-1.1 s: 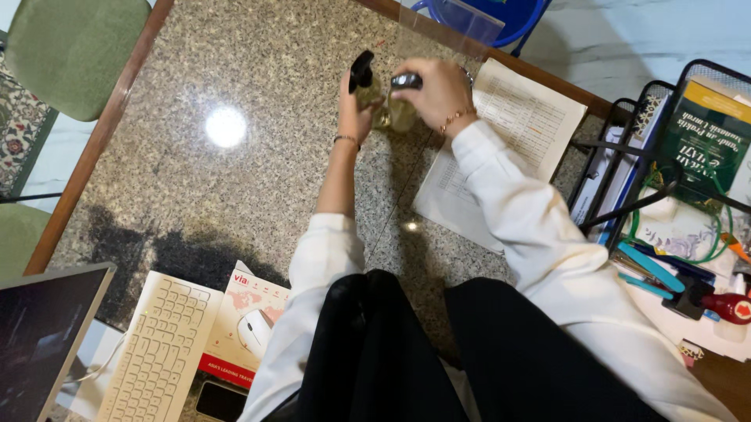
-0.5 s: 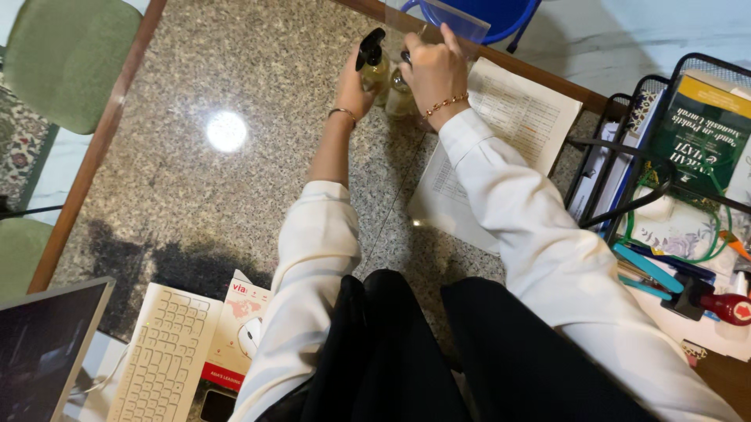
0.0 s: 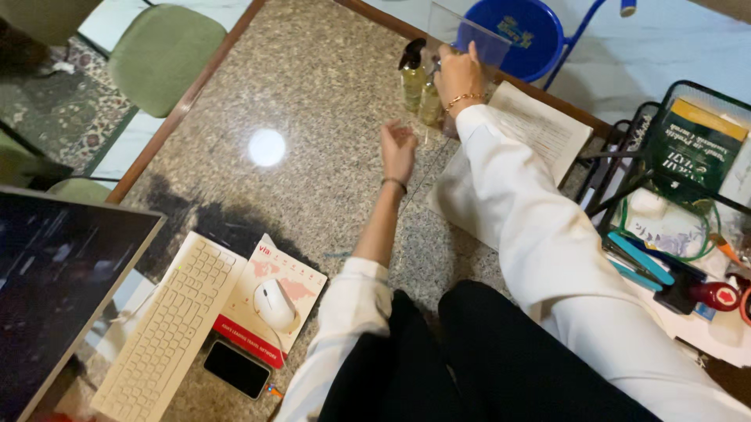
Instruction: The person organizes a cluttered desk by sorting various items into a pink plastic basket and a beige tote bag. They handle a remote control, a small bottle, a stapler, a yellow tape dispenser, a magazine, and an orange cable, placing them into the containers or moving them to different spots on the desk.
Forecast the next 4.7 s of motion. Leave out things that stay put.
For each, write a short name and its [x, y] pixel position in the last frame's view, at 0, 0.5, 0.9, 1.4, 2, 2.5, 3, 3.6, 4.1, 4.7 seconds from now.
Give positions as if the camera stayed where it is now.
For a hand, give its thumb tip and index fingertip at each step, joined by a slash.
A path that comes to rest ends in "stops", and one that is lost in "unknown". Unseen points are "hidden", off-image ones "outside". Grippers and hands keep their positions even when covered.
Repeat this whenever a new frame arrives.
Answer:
yellowish spray bottle with gray trigger: [431, 98] [431, 178] stops
clear spray bottle with white trigger: hidden hidden hidden hidden [270, 418] [270, 418] [281, 400] outside outside [442, 287]
left hand: [414, 137]/[399, 122] [351, 319]/[350, 311] outside outside outside outside outside outside outside [412, 324]/[404, 307]
right hand: [436, 72]/[439, 58] [394, 156]/[398, 151] outside outside outside [287, 406]/[289, 392] [287, 391]/[291, 383] outside outside [443, 271]/[454, 252]

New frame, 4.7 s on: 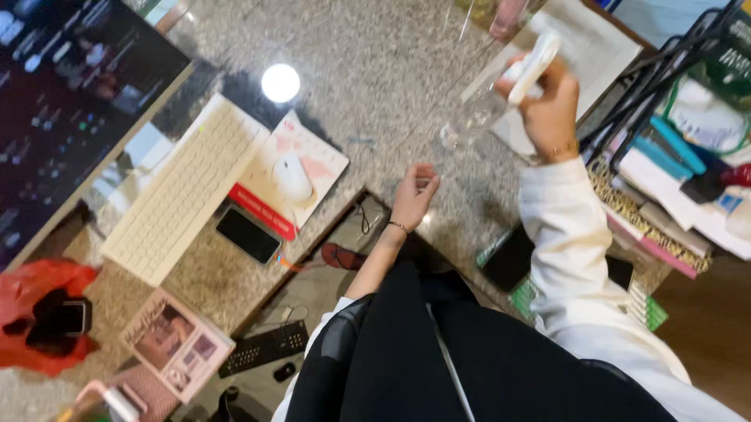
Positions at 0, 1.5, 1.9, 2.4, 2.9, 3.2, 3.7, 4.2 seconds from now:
clear spray bottle with white trigger: [495, 102] [483, 85] hidden hidden hidden hidden hidden hidden
pink plastic basket of stationery: [115, 401] [115, 401] [115, 401] [115, 401] [108, 408] [134, 420] outside outside
left hand: [440, 179]/[431, 168] [460, 277]/[455, 282] [422, 365]/[423, 359] [289, 399]/[288, 394] outside outside outside outside
right hand: [498, 88]/[515, 65] [371, 175]/[370, 166] [275, 219]/[275, 217] [165, 354]/[169, 348] [164, 383]/[169, 379] [173, 389]/[174, 388] outside [237, 399]/[239, 399]

